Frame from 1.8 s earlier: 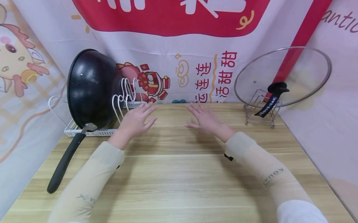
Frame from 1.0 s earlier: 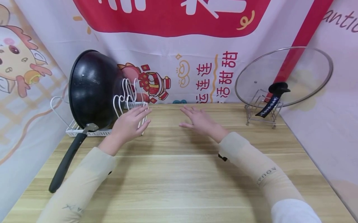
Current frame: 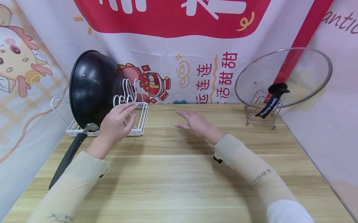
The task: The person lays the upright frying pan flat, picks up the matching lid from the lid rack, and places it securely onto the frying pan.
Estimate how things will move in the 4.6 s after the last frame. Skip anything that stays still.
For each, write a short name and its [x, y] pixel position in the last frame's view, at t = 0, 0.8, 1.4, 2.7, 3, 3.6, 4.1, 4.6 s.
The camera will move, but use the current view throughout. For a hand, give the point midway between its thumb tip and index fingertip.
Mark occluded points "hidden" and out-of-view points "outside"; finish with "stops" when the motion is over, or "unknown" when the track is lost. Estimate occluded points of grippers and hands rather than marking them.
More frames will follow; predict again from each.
left hand: [134, 111] [127, 105] [126, 102] stops
right hand: [173, 117] [168, 116] [162, 116] [150, 119] [147, 121] [140, 124] [138, 125] [134, 126]

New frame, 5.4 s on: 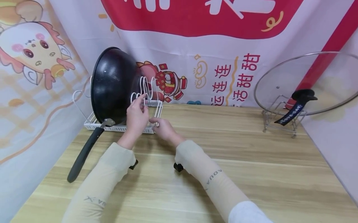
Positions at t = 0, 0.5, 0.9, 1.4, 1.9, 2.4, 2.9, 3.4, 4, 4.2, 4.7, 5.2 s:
white wire pan rack: [125, 114] [125, 114] [125, 114] [125, 113] [126, 114] [128, 115] [129, 116] [130, 116] [131, 117] stops
black frying pan: [115, 88] [115, 88] [115, 88] [115, 87] [117, 88] [120, 89] [121, 89] [122, 90] [124, 91] [124, 91] [126, 92] [127, 93]
left hand: [143, 99] [143, 99] [143, 99] [144, 99] [146, 100] [148, 101] [150, 101] [151, 102] [153, 103] [153, 103] [155, 104] [156, 105]
right hand: [149, 124] [149, 126] [148, 126] [148, 126] [150, 126] [152, 127] [153, 128] [154, 129] [155, 130] [156, 130] [157, 131] [158, 132]

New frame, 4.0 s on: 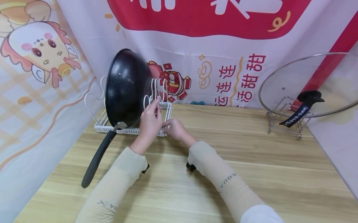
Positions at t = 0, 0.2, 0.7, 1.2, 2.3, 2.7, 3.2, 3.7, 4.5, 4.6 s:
white wire pan rack: [135, 116] [135, 116] [136, 118] [137, 118] [139, 119] [140, 120] [140, 120] stops
black frying pan: [129, 90] [129, 90] [131, 92] [131, 92] [134, 94] [135, 94] [136, 94] [136, 95] [139, 95] [140, 95]
left hand: [157, 102] [157, 102] [159, 103] [160, 104] [163, 106] [164, 106] [165, 107] [166, 107] [170, 108] [170, 108]
right hand: [159, 130] [159, 130] [161, 131] [162, 131] [164, 133] [165, 134] [166, 134] [167, 135] [170, 135] [170, 135]

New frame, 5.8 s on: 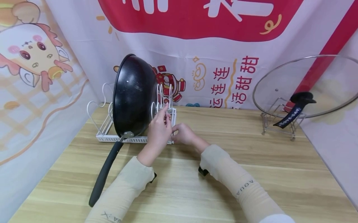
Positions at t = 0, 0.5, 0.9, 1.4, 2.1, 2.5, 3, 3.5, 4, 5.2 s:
white wire pan rack: [138, 123] [137, 123] [139, 122] [139, 122] [141, 123] [143, 124] stops
black frying pan: [135, 98] [135, 98] [137, 97] [136, 97] [139, 98] [140, 99] stops
left hand: [166, 110] [167, 110] [168, 108] [168, 109] [170, 110] [171, 111] [172, 112] stops

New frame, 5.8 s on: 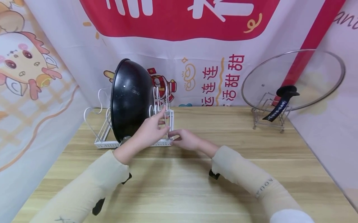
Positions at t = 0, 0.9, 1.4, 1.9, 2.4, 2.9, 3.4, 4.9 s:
left hand: [165, 115] [161, 121] [157, 125] [148, 127] [141, 133] [134, 136] [121, 138] [110, 142]
right hand: [166, 139] [167, 141] [165, 144] [160, 149] [157, 152] [151, 156] [146, 163] [117, 186]

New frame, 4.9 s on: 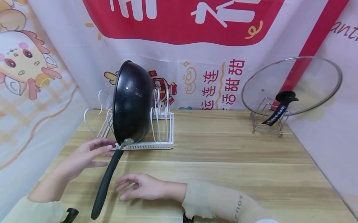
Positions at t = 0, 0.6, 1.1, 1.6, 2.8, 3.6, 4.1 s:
left hand: [110, 144] [114, 147] [115, 150] [117, 156] [118, 159] stops
right hand: [117, 189] [108, 197] [102, 198] [99, 199] [95, 192] stops

